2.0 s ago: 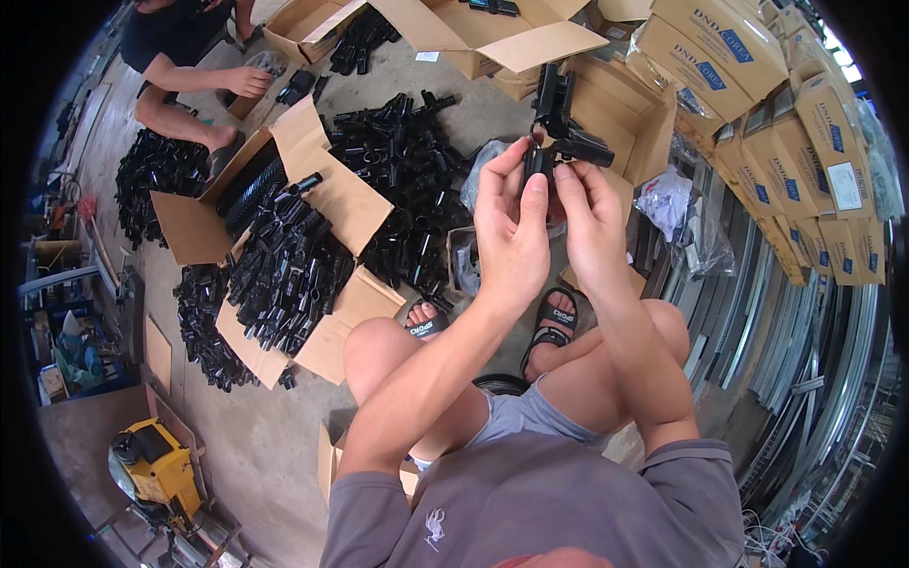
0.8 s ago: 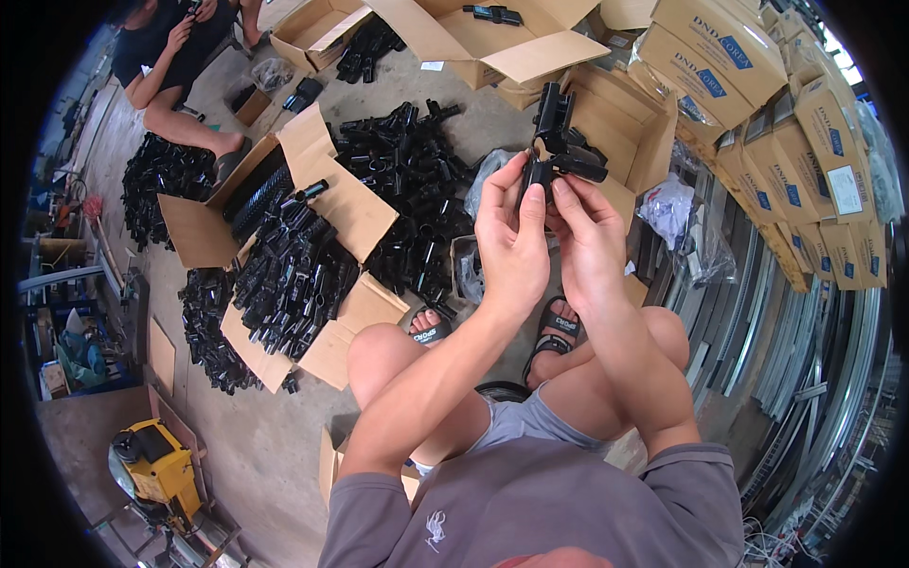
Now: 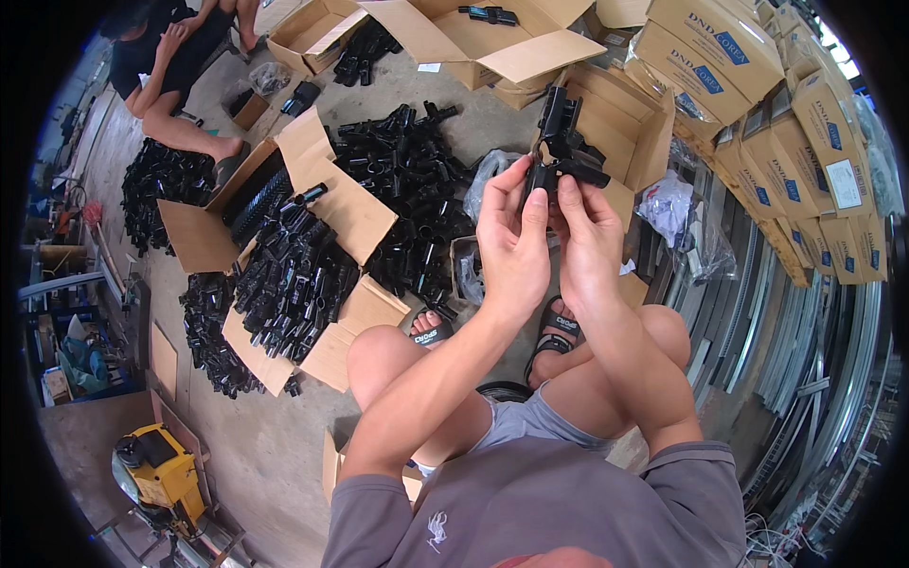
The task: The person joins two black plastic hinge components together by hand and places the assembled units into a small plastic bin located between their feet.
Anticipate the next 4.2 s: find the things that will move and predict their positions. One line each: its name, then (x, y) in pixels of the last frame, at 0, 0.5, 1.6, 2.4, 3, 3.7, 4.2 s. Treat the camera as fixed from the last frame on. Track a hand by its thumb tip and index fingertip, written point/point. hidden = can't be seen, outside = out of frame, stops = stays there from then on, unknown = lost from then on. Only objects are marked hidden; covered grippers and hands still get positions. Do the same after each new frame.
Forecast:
black multi-arm hinge assembly: (561, 148) (559, 147) (561, 161) (417, 164) hidden hidden hidden
left hand: (540, 192)/(527, 159) (537, 189)/(525, 159) (549, 193)/(539, 165) (410, 177)/(398, 178) (471, 195)/(482, 201) (395, 153)/(396, 145) (437, 155)/(443, 147)
right hand: (569, 182)/(554, 178) (563, 183)/(548, 178) (577, 186)/(556, 178) (494, 258)/(486, 262) (522, 274)/(510, 216) (527, 242)/(539, 265) (653, 187)/(650, 165)

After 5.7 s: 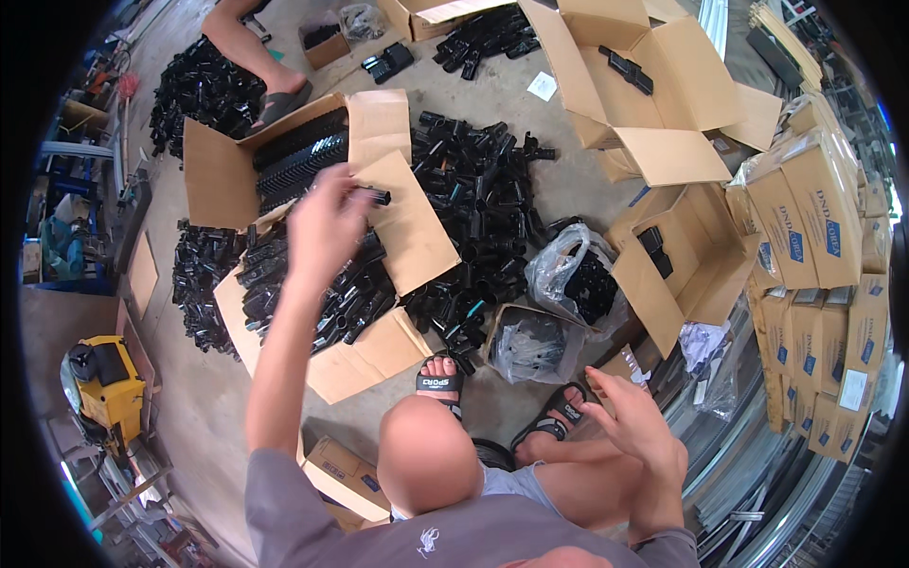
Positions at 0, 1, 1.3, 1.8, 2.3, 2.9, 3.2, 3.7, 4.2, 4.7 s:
black L-shaped hinge half: hidden (570, 214) (558, 179) (617, 223) (602, 389) (638, 357) (642, 355) (632, 381) (633, 386) (620, 387)
black L-shaped hinge half: hidden hidden (563, 188) (630, 221) (670, 377) (636, 378) (617, 415) (667, 409) (661, 402) (648, 397)
left hand: (367, 192)/(356, 166) (558, 215)/(553, 202) (560, 196)/(540, 183) (615, 236)/(620, 230) (666, 334)/(653, 329) (645, 383)/(648, 352) (630, 394)/(633, 370) (633, 412)/(638, 392) (631, 441)/(638, 398) (625, 439)/(630, 398)
right hand: (587, 408)/(594, 372) (597, 400)/(600, 354) (600, 401)/(603, 355) (616, 401)/(634, 353) (672, 387)/(670, 372) (627, 389)/(632, 375) (622, 404)/(636, 392) (661, 409)/(683, 405) (659, 399)/(672, 397) (645, 394)/(655, 393)

